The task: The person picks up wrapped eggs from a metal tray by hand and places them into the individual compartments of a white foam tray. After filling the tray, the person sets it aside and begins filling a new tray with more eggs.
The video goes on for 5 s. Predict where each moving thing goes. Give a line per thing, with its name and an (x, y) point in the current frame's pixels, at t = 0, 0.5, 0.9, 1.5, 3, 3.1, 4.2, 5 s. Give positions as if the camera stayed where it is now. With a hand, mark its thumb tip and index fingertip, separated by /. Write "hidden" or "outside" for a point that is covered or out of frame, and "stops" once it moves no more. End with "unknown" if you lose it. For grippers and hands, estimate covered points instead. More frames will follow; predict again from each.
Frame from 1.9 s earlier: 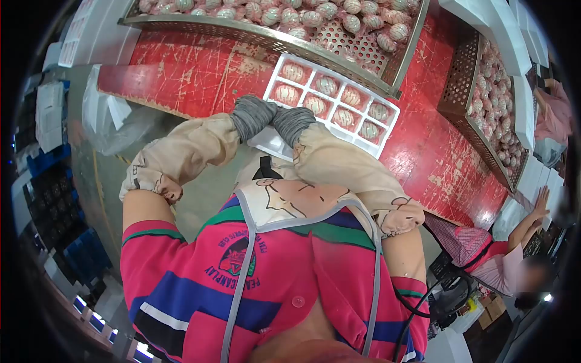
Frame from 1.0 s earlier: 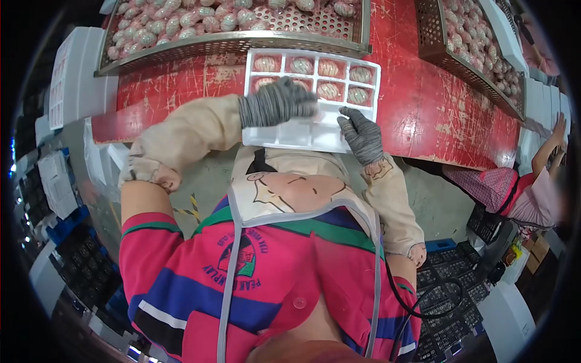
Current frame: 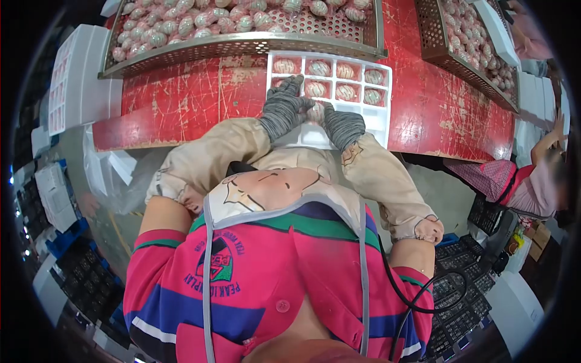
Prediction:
wrapped egg: hidden hidden hidden outside (343, 114) stops
wrapped egg: hidden hidden hidden hidden hidden hidden (366, 108) (373, 119)
left hand: (306, 117)/(309, 103) (309, 109)/(311, 98) (307, 77)/(314, 64) outside (340, 50)/(341, 39) (325, 8)/outside (354, 94)/(353, 95) (363, 119)/(361, 114)
right hand: (322, 121)/(331, 106) (327, 118)/(333, 110) (325, 114)/(330, 109) (321, 116)/(327, 109) (347, 118)/(354, 116) (345, 119)/(351, 112) (385, 118)/(378, 115) (383, 122)/(384, 119)

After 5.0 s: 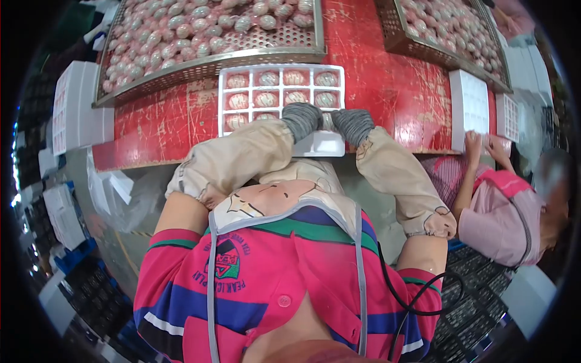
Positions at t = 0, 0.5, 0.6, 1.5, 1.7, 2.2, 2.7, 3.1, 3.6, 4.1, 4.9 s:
wrapped egg: hidden hidden hidden (300, 38) (337, 142) (330, 143) (326, 142) (324, 142) (324, 142) hidden hidden
wrapped egg: hidden hidden hidden hidden hidden hidden hidden hidden (290, 84) (296, 142) (296, 139)
left hand: (315, 122)/(314, 117) (282, 23)/(286, 13) (276, 20)/(281, 9) (282, 48)/(287, 41) (316, 140)/(325, 130) (316, 147)/(321, 138) (324, 135)/(325, 128) (269, 8)/(267, 1) (286, 84)/(292, 66) (286, 149)/(288, 133) (281, 145)/(280, 142)
right hand: (336, 122)/(338, 119) (332, 125)/(339, 121) (331, 124)/(338, 119) (356, 168)/(356, 163) (356, 159)/(357, 153) (332, 151)/(341, 140) (335, 145)/(340, 138) (330, 146)/(340, 137) (330, 145)/(339, 137) (299, 148)/(305, 136) (309, 145)/(306, 132)

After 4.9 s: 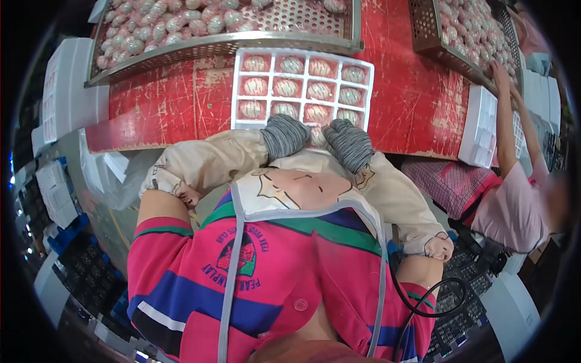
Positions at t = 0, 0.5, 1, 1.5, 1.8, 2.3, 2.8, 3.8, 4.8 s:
left hand: (301, 141)/(298, 136) outside outside (279, 140)/(287, 122) (274, 147)/(276, 129) (267, 142)/(266, 135) (251, 24)/(260, 13) (243, 145)/(238, 117) (248, 140)/(247, 128)
right hand: (331, 144)/(329, 130) (324, 142)/(325, 137) (320, 143)/(315, 133) (304, 146)/(306, 132) (300, 146)/(301, 135) (297, 137)/(297, 135) (291, 139)/(295, 136) (263, 143)/(263, 124) (249, 141)/(256, 134)

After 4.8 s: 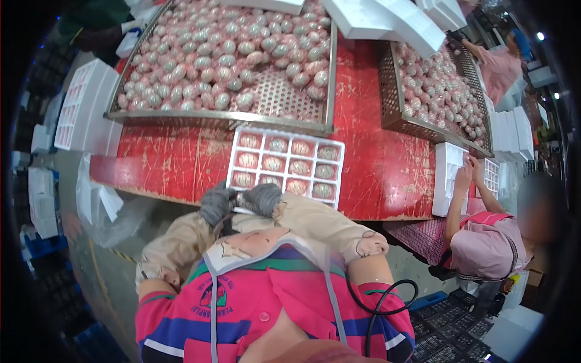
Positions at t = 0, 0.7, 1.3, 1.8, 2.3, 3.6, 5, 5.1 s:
white foam compartment tray: (285, 175) (200, 172) (168, 167) stops
white foam compartment tray: (410, 24) (403, 13) (404, 12) (362, 85) (327, 193) (285, 185) stops
wrapped egg: (238, 200) (139, 192) stops
wrapped egg: hidden hidden hidden hidden (267, 57) (241, 156) hidden hidden
left hand: (239, 203)/(239, 194) (159, 190)/(159, 192) (151, 103)/(150, 88) (280, 44)/(278, 41) (271, 63)/(263, 46) (237, 163)/(236, 152) (272, 149)/(274, 143) (271, 147)/(268, 139)
right hand: (240, 203)/(246, 199) (377, 33)/(387, 22) (395, 24)/(400, 17) (371, 125)/(372, 118) (333, 232)/(333, 229) (252, 160)/(256, 151) (285, 153)/(289, 137) (279, 153)/(281, 138)

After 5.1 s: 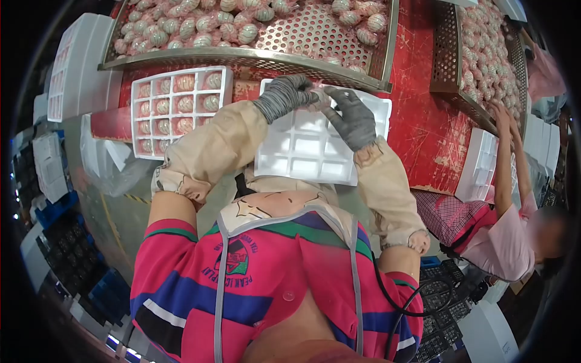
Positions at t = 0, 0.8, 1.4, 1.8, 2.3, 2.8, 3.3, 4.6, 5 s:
wrapped egg: hidden hidden hidden hidden hidden hidden hidden (352, 42) (386, 124)
left hand: (313, 98)/(309, 86) (306, 95)/(303, 89) (252, 35)/(263, 25) (343, 116)/(348, 86) (339, 113)/(344, 100) (343, 100)/(340, 96) outside (354, 57)/(356, 35) (376, 131)/(381, 113)
right hand: (326, 109)/(329, 90) (309, 97)/(318, 86) (329, 100)/(330, 92) (374, 129)/(377, 121) (348, 114)/(353, 105) (349, 109)/(353, 106) (369, 122)/(372, 114) (382, 150)/(382, 143) (396, 135)/(406, 124)

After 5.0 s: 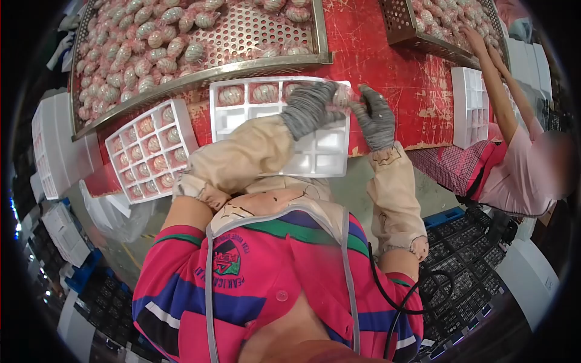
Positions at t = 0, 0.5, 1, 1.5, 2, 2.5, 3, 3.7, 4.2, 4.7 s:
wrapped egg: (341, 96) (332, 91) (328, 92) stops
left hand: (333, 107)/(332, 87) (322, 96)/(319, 91) (320, 36)/(318, 29) outside (230, 138)/(229, 118) (220, 129)/(214, 119) (200, 107)/(197, 99) (190, 31)/(180, 17) (252, 121)/(249, 127) (251, 127)/(250, 113)
right hand: (353, 105)/(361, 89) (344, 97)/(346, 90) (339, 94)/(344, 94) (329, 94)/(341, 93) (272, 120)/(273, 103) (230, 124)/(237, 112) (229, 120)/(233, 112) (247, 128)/(244, 113) (273, 133)/(275, 113) (261, 125)/(271, 114)

